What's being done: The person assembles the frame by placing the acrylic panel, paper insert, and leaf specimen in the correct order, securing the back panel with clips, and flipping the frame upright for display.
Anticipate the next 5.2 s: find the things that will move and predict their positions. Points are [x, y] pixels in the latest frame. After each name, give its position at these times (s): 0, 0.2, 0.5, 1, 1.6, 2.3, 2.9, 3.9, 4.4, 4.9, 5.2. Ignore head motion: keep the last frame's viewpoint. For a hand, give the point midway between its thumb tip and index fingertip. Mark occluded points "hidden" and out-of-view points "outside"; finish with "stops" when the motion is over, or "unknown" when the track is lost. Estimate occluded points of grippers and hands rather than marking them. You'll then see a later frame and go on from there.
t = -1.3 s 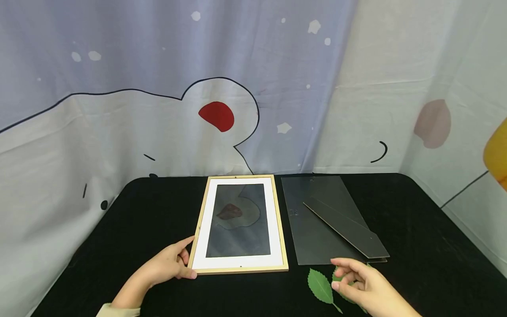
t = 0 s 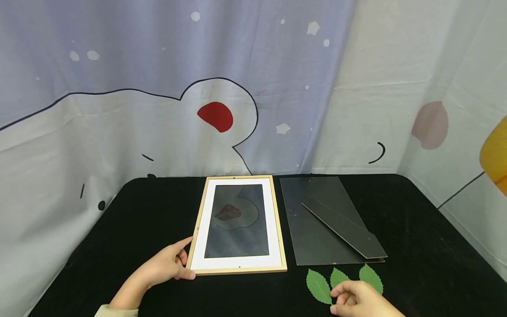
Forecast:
small green leaf: [318, 286] [318, 286] [318, 287] [317, 289] [314, 288] [309, 246] [286, 211] [255, 180] [253, 174] [248, 173] [243, 179]
right hand: [329, 303] [329, 304] [331, 305] [332, 306] [330, 304] [321, 262] [298, 225] [264, 191] [260, 183] [254, 183] [251, 188]

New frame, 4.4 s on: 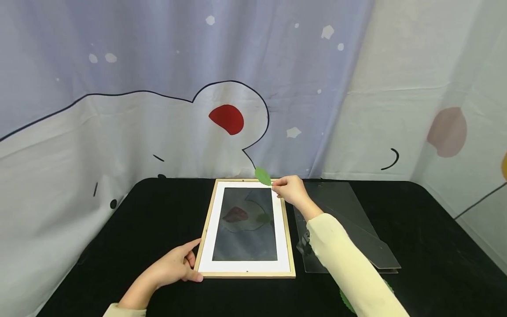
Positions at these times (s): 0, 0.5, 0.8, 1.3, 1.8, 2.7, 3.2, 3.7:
small green leaf: [263, 177] [257, 176] [253, 182] [250, 189] [248, 193] stops
right hand: [270, 187] [263, 186] [260, 191] [257, 197] [256, 200] [256, 201] [257, 185] [265, 172]

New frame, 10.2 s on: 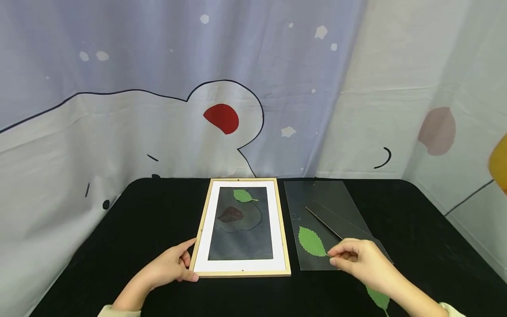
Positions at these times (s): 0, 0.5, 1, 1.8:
serrated green leaf: [311, 242] [290, 221] [268, 205] [248, 197]
right hand: [325, 258] [303, 234] [282, 216] [260, 206]

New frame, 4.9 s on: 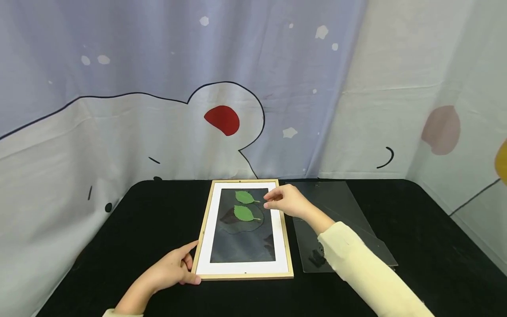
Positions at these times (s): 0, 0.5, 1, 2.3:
right hand: [262, 202] [288, 209] [328, 228] [381, 304]

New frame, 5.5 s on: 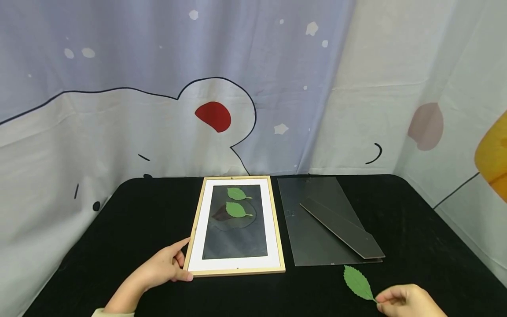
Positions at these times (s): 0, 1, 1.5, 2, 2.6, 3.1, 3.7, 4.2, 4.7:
serrated green leaf: [358, 283] [305, 231] [273, 225] [251, 225] [237, 227] [235, 231] stops
right hand: [372, 301] [319, 247] [288, 238] [267, 235] [252, 236] [248, 238] [247, 241] [247, 241] [252, 228]

